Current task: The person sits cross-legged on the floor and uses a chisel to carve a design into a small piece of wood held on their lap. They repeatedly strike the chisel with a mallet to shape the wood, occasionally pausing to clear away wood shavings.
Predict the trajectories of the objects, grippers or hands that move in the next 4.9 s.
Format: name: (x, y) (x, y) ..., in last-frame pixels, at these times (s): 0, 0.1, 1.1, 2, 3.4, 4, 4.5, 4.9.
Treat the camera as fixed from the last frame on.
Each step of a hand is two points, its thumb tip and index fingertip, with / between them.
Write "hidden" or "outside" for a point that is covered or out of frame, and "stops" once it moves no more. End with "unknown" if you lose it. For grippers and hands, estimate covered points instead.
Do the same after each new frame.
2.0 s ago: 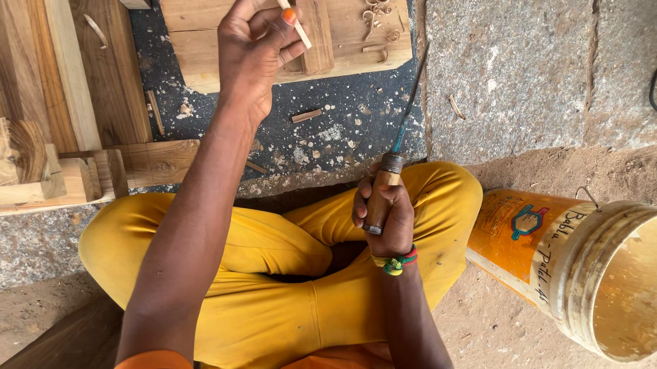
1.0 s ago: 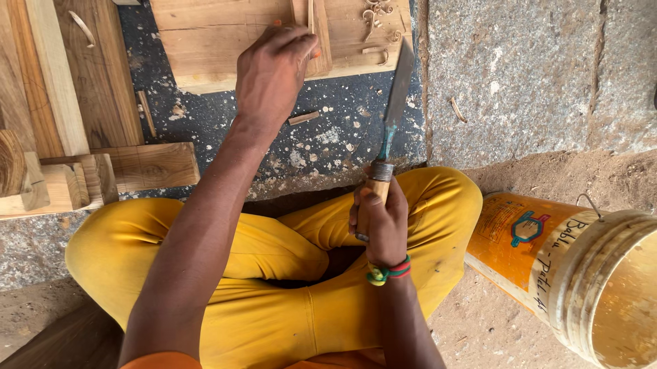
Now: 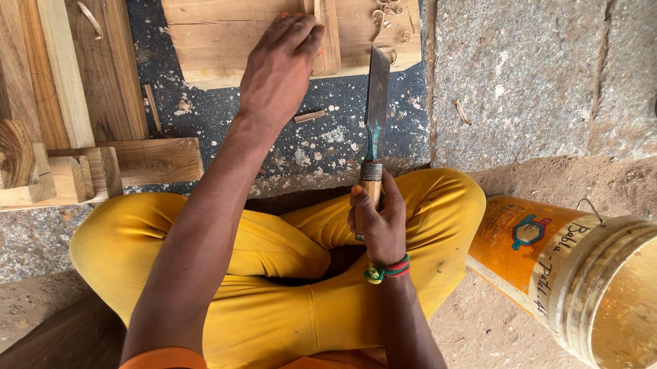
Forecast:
wide chisel with wooden handle: (374, 138) (372, 138) (368, 137) (344, 135) (346, 125) (332, 118) (315, 85) (329, 92)
left hand: (301, 45)/(318, 26) (297, 48)/(319, 25) (307, 48)/(311, 29) (299, 48)/(313, 14) (307, 45)/(310, 27) (376, 96)/(401, 102) (364, 77)/(371, 94) (315, 29)/(339, 20)
right hand: (355, 186)/(358, 178) (354, 186)/(357, 177) (352, 189)/(372, 158) (340, 186)/(357, 147) (350, 169)/(358, 142) (330, 167)/(339, 136) (312, 133)/(323, 103) (326, 139)/(340, 109)

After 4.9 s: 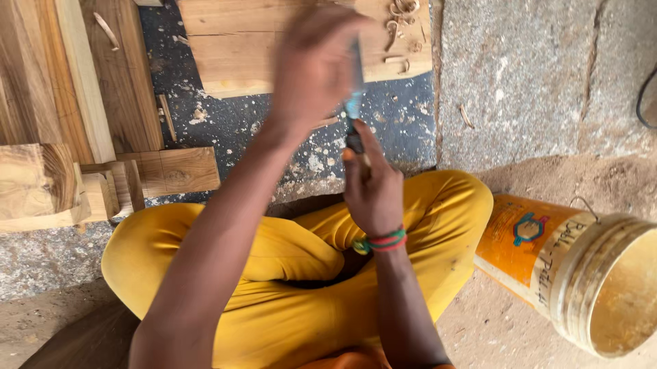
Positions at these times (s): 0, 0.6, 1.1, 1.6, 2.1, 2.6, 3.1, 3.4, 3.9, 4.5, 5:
wide chisel with wooden handle: (353, 105) (368, 141) (364, 135) (349, 100) (356, 97) (367, 143) (363, 139) (362, 137) (352, 131) (342, 113) (344, 96)
left hand: (342, 42)/(368, 34) (318, 53)/(342, 24) (313, 54)/(341, 16) (338, 83)/(343, 57) (308, 55)/(338, 16) (313, 57)/(344, 31) (316, 59)/(346, 26) (311, 58)/(343, 28) (349, 107)/(352, 90) (341, 81)/(348, 62) (341, 70)/(348, 53)
right hand: (351, 151)/(364, 120) (366, 187)/(375, 159) (362, 181)/(371, 152) (347, 161)/(358, 127) (359, 147)/(369, 115) (366, 188)/(374, 160) (362, 187)/(371, 158) (361, 186)/(368, 155) (350, 183)/(361, 154) (346, 161)/(355, 127) (342, 148)/(353, 113)

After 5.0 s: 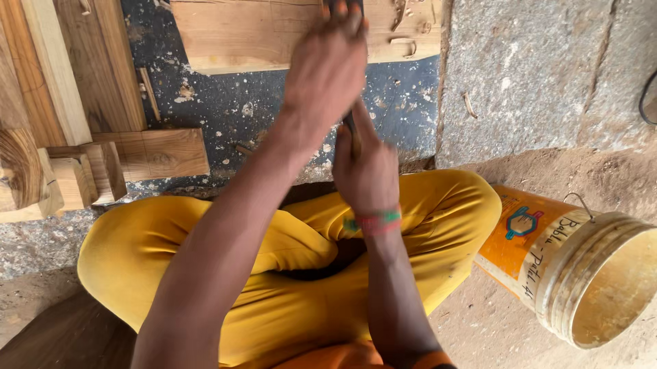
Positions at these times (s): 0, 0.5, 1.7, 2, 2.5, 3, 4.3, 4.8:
wide chisel with wooden handle: (349, 77) (383, 92) (353, 72) (363, 81) (411, 127) (416, 136) (474, 117) (471, 113)
thin pale wooden stick: hidden hidden hidden hidden outside (295, 91) (210, 114) (210, 114)
thin brown wooden stick: (243, 150) (243, 150) (243, 150) (243, 150) (243, 150) (243, 150) (324, 144) (361, 103)
left hand: (347, 48)/(355, 29) (295, 52)/(331, 24) (341, 38)/(342, 19) (306, 40)/(336, 5) (330, 1)/outside (304, 97)/(290, 52) (322, 134)/(327, 117) (352, 98)/(362, 74)
right hand: (344, 134)/(358, 96) (375, 143)/(389, 109) (345, 127)/(357, 92) (359, 131)/(370, 99) (401, 170)/(407, 145) (410, 175)/(415, 148) (456, 160)/(485, 133) (453, 157)/(481, 131)

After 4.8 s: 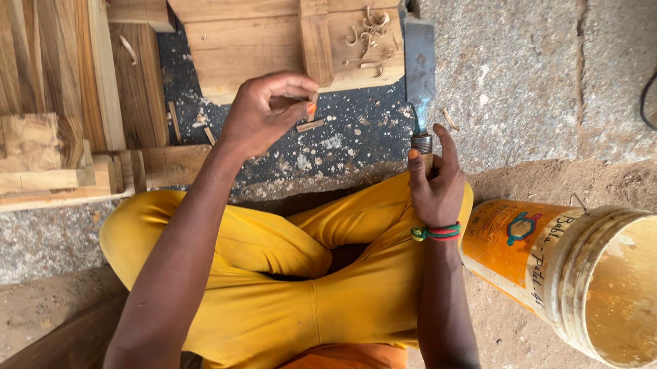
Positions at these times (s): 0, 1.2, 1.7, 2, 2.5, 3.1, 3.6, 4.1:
wide chisel with wooden handle: (421, 113) (409, 109) (404, 112) (403, 112) (335, 130) (319, 131) stops
thin brown wooden stick: (311, 107) (306, 44) (311, 35) (312, 31) (308, 33) (303, 34) (303, 33) (305, 40)
left hand: (310, 108)/(315, 88) (310, 66)/(305, 43) (316, 67)/(311, 48) (301, 67)/(311, 47) (287, 66)/(308, 46) (297, 71)/(305, 43) (297, 70)/(305, 45) (303, 86)/(309, 68)
right hand: (410, 152)/(437, 129) (403, 147)/(427, 124) (401, 148)/(425, 125) (395, 155)/(414, 130) (332, 174)/(346, 142) (318, 174)/(330, 144) stops

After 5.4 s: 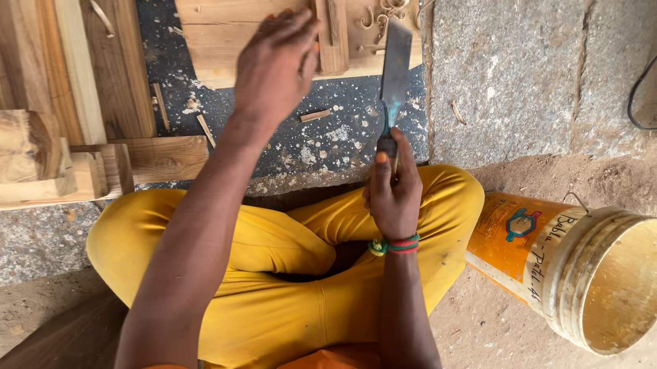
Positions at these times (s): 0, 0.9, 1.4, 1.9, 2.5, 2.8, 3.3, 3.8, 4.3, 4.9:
wide chisel with wooden handle: (390, 113) (374, 130) (368, 131) (366, 129) (367, 130) (367, 130) (365, 129) (354, 130) (349, 126) (347, 125)
left hand: (313, 42)/(320, 19) (324, 52)/(337, 36) (312, 45)/(343, 20) (313, 46)/(341, 18) (315, 49)/(326, 27) (318, 49)/(319, 31) (323, 46)/(325, 30) (311, 44)/(328, 27) (314, 46)/(328, 29) (314, 54)/(334, 24)
right hand: (380, 155)/(390, 129) (370, 171)/(382, 148) (365, 173)/(376, 147) (358, 173)/(371, 142) (359, 172)/(372, 143) (359, 171)/(373, 143) (360, 172)/(371, 143) (349, 174)/(361, 144) (345, 172)/(356, 142) (342, 171)/(354, 135)

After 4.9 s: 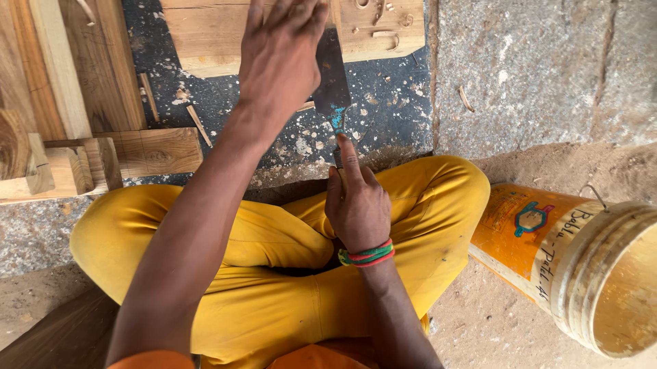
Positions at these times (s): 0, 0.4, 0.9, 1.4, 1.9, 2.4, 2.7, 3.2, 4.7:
wide chisel with wooden handle: (337, 121) (327, 109) (333, 71) (340, 127) (342, 119) (334, 104) (333, 64) (376, 108) (372, 96)
left hand: (301, 42)/(321, 7) (328, 72)/(329, 45) (304, 39)/outside (292, 42)/(309, 39) (333, 82)/(332, 68) (332, 63)/(337, 42) (318, 38)/(334, 4) (288, 24)/outside (316, 33)/(330, 2)
right hand: (332, 171)/(344, 133) (321, 161)/(337, 123) (328, 131)/(342, 95) (337, 176)/(347, 142) (335, 169)/(347, 133) (324, 155)/(337, 117) (318, 126)/(334, 84) (360, 154)/(378, 126) (361, 143)/(375, 115)

